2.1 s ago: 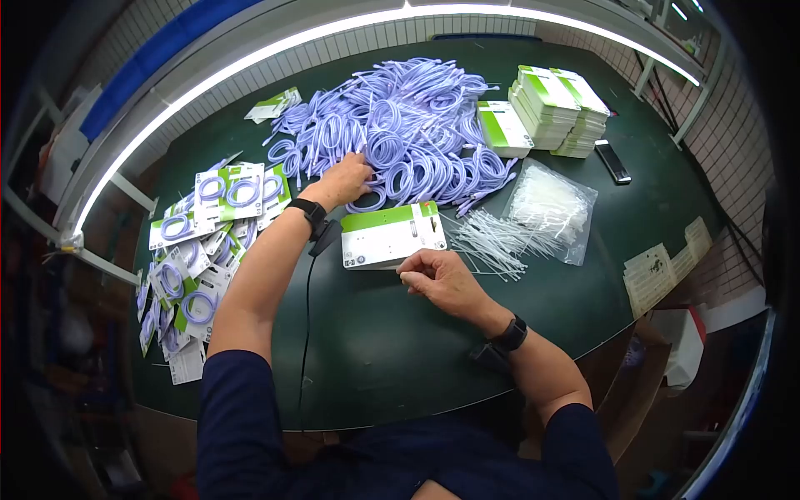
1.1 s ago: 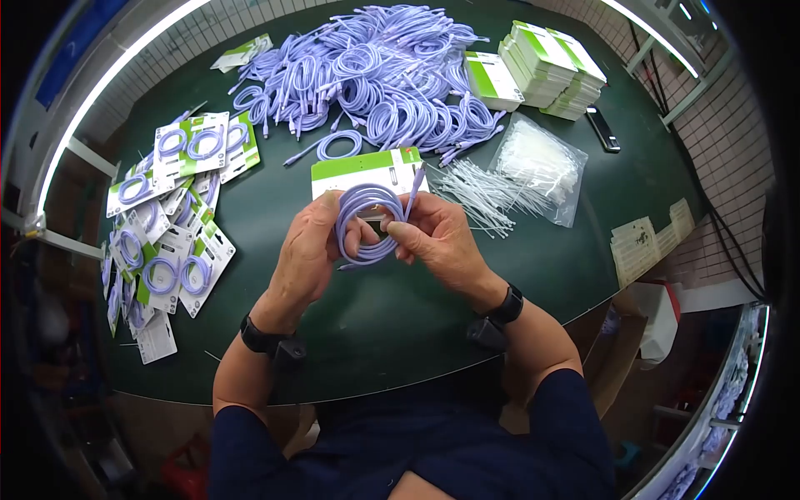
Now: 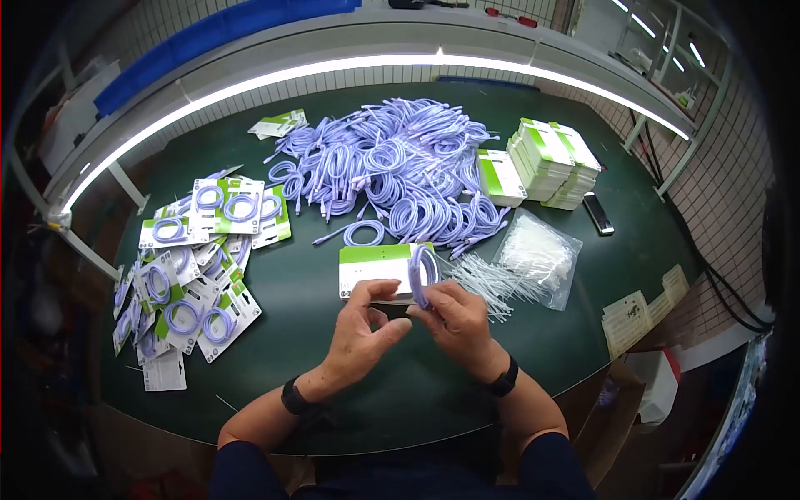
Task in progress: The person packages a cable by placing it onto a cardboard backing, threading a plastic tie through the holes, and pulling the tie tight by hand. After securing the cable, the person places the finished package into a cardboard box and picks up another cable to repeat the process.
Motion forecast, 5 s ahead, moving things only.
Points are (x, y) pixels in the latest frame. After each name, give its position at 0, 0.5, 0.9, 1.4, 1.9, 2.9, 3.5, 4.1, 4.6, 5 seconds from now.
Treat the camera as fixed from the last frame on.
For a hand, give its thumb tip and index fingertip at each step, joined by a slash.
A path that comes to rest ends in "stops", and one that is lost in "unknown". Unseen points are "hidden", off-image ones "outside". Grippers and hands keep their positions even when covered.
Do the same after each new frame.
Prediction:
coiled purple USB cable: (424, 275) (353, 279) (386, 298) (382, 302) (383, 305) (375, 322) (383, 344) (393, 307) (386, 307) (383, 316)
left hand: (384, 297)/(387, 285) (324, 270)/(350, 275) (348, 279)/(385, 289) (343, 273)/(383, 279) (352, 266)/(387, 272) (384, 316)/(385, 301) (377, 341)/(392, 325) (406, 347)/(398, 294) (406, 339)/(420, 303) (397, 349)/(403, 337)
right hand: (416, 306)/(416, 285) (398, 318)/(392, 309) (415, 294)/(395, 300) (412, 290)/(389, 306) (410, 296)/(395, 323) (389, 322)/(393, 334) (388, 346)/(398, 349) (407, 307)/(396, 327) (403, 316)/(402, 316) (406, 324)/(394, 303)

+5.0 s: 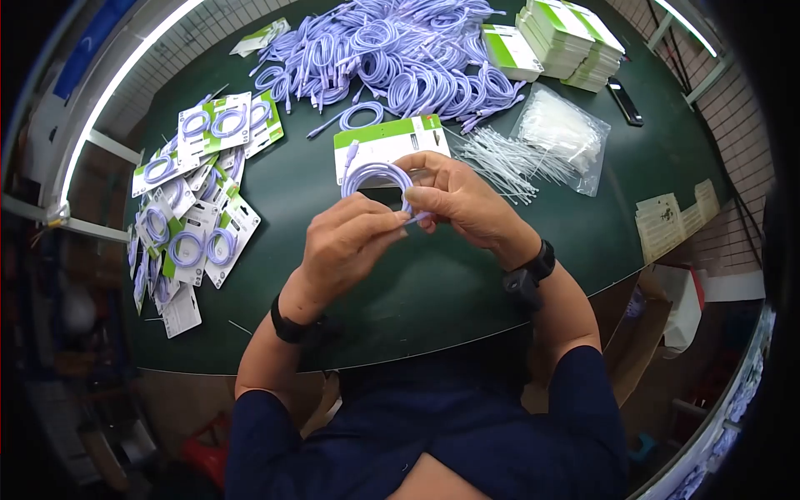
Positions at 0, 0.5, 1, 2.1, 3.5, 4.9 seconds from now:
coiled purple USB cable: (378, 194) (372, 184) (400, 202) (444, 122) (396, 182) (383, 189)
green and white backing card: (390, 145) (390, 145) (390, 145) (403, 147) (383, 158) (376, 199)
left hand: (399, 234)/(403, 216) (396, 227)/(397, 216) (399, 241)/(398, 233) (391, 175)/(388, 135) (390, 234)/(387, 223) (382, 224)/(389, 201)
right hand: (405, 200)/(393, 179) (399, 225)/(391, 202) (414, 245)/(412, 233) (449, 155)/(444, 141) (402, 211)/(394, 201) (400, 232)/(392, 212)

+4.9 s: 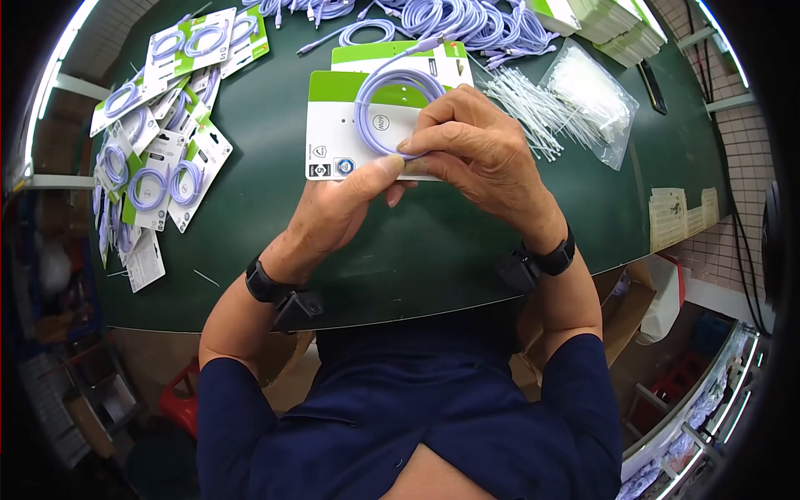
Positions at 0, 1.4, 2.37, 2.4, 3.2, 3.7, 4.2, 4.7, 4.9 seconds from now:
coiled purple USB cable: (400, 112) (382, 115) (389, 121) (388, 121) (363, 125) (351, 108) (331, 97) (348, 117) (350, 133)
green and white backing card: (388, 126) (384, 123) (394, 131) (393, 131) (378, 135) (364, 118) (347, 103) (355, 114) (353, 124)
left hand: (396, 159)/(405, 130) (368, 117)/(363, 105) (377, 125)/(369, 110) (376, 125)/(368, 110) (345, 143)/(336, 132) (347, 108)/(356, 112) (332, 100)/(330, 87) (349, 112)/(336, 94) (362, 125)/(354, 110)
right hand: (415, 171)/(411, 145) (456, 125)/(462, 102) (498, 90)/(504, 87) (499, 89)/(505, 86) (521, 87)/(520, 84) (506, 86)/(504, 87) (522, 97)/(524, 86) (556, 75)/(558, 74) (563, 70)/(558, 64)

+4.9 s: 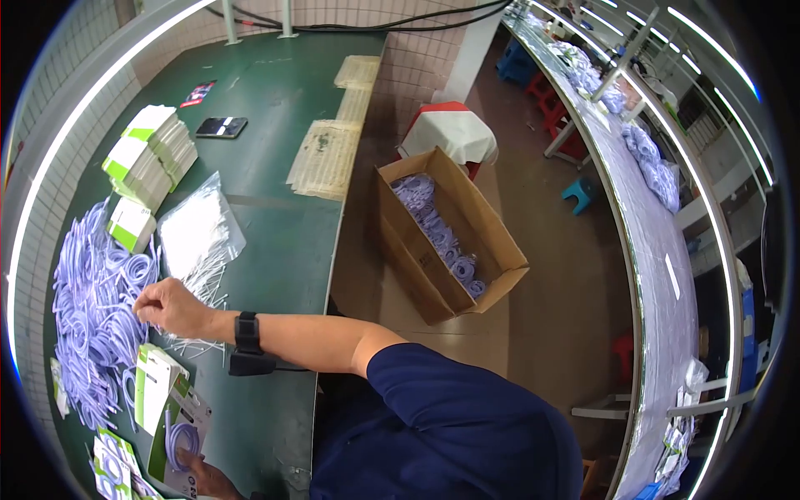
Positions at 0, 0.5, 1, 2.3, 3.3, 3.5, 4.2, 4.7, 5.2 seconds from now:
coiled purple USB cable: (182, 445) (234, 446) (234, 450) (220, 447) (238, 448) (233, 450) (227, 453) (230, 450) (234, 439)
green and white backing card: (180, 437) (219, 452) (217, 446) (208, 442) (221, 465) (224, 467) (224, 472) (225, 470) (225, 462)
white plastic zip tie: hidden (161, 392) hidden hidden (163, 432) (167, 454) (184, 458) (197, 464) (182, 450)
left hand: (178, 439)/(171, 434) (222, 459)/(203, 451) (224, 459)/(209, 451) (209, 455)/(198, 445) (225, 474)/(209, 467) (230, 474)/(212, 468) (227, 475)/(209, 466) (227, 472)/(211, 464) (226, 464)/(207, 456)
right hand: (144, 316)/(142, 315) (159, 396)/(145, 396) (157, 398)/(153, 396) (156, 393)/(152, 384) (169, 441)/(157, 441) (173, 458)/(161, 455) (192, 461)/(176, 461) (201, 461)/(189, 465) (188, 453)/(179, 452)

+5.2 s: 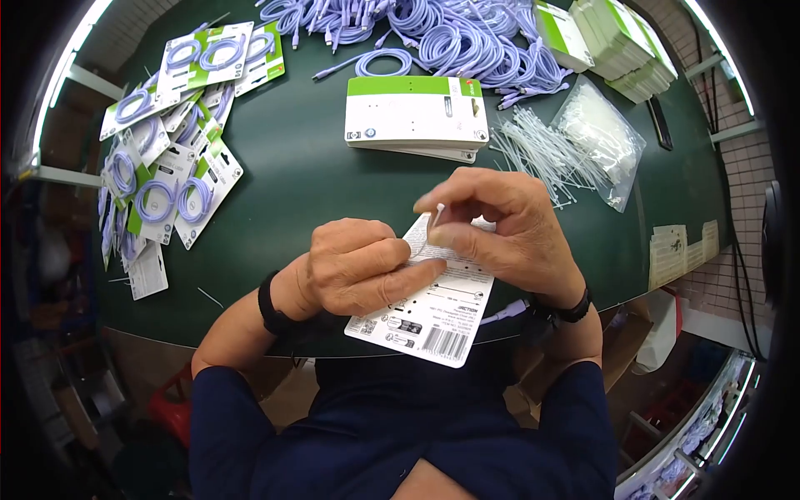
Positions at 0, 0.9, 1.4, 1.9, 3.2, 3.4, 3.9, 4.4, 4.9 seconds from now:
coiled purple USB cable: (502, 314) (423, 118) (406, 101) (446, 133) (439, 127) (440, 126) (445, 129) (448, 127) (452, 132)
green and white backing card: (429, 287) (427, 114) (413, 103) (441, 119) (437, 120) (438, 119) stops
white plastic zip tie: (435, 221) (417, 183) (403, 222) (441, 232) (434, 247) (425, 242) (452, 221) (470, 135) (449, 175)
left hand: (409, 277)/(434, 263) (405, 122)/(386, 107) (396, 117)/(385, 110) (431, 142)/(415, 108) (422, 134)/(408, 99) (424, 136)/(408, 107) (423, 136)/(413, 98) (434, 139)/(427, 131) (432, 141)/(427, 131)
right hand: (434, 232)/(425, 213) (434, 191)/(422, 185) (410, 243)/(398, 244) (439, 216)/(431, 202) (419, 220)/(430, 210) (421, 215)/(425, 207) (430, 203)/(444, 194) (463, 163)/(459, 141) (456, 202)/(432, 200)

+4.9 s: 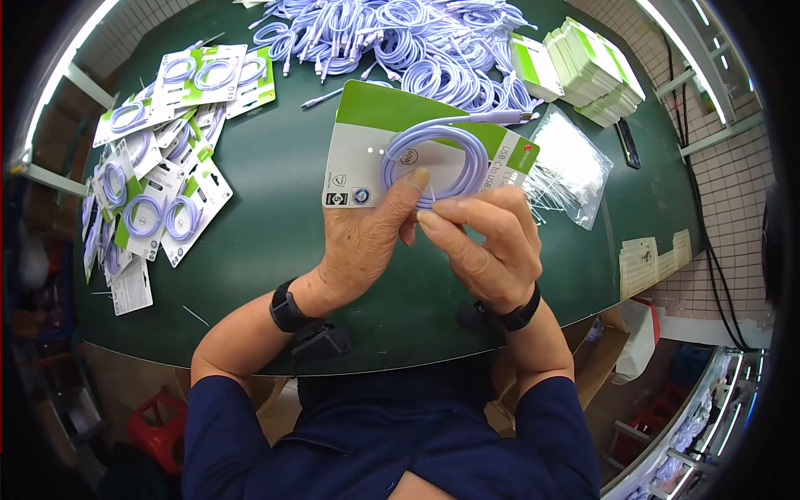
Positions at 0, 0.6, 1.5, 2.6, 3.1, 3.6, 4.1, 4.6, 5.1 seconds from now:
coiled purple USB cable: (434, 162) (433, 165) (325, 111) (439, 217) (456, 291) (457, 374) (425, 249) (393, 154) (382, 217)
green and white backing card: (428, 151) (426, 152) (350, 121) (459, 215) (477, 281) (471, 326) (409, 224) (396, 161) (395, 221)
white plastic zip tie: (431, 200) (425, 223) hidden hidden hidden hidden hidden (386, 194) (391, 252)
left hand: (417, 170)/(412, 162) (420, 171)/(411, 159) (328, 153)/(336, 133) (446, 222)/(466, 190) (482, 272)/(452, 262) (481, 301)/(479, 301) (412, 257)/(405, 238) (354, 171)/(371, 160) (372, 199)/(371, 161)
right hand: (437, 224)/(418, 220) (439, 236)/(432, 220) (424, 215)/(441, 216) (561, 280)/(557, 274) (545, 341)/(540, 330) (533, 287)/(536, 275) (468, 204)/(470, 199) (449, 152)/(455, 120) (431, 193)/(428, 150)

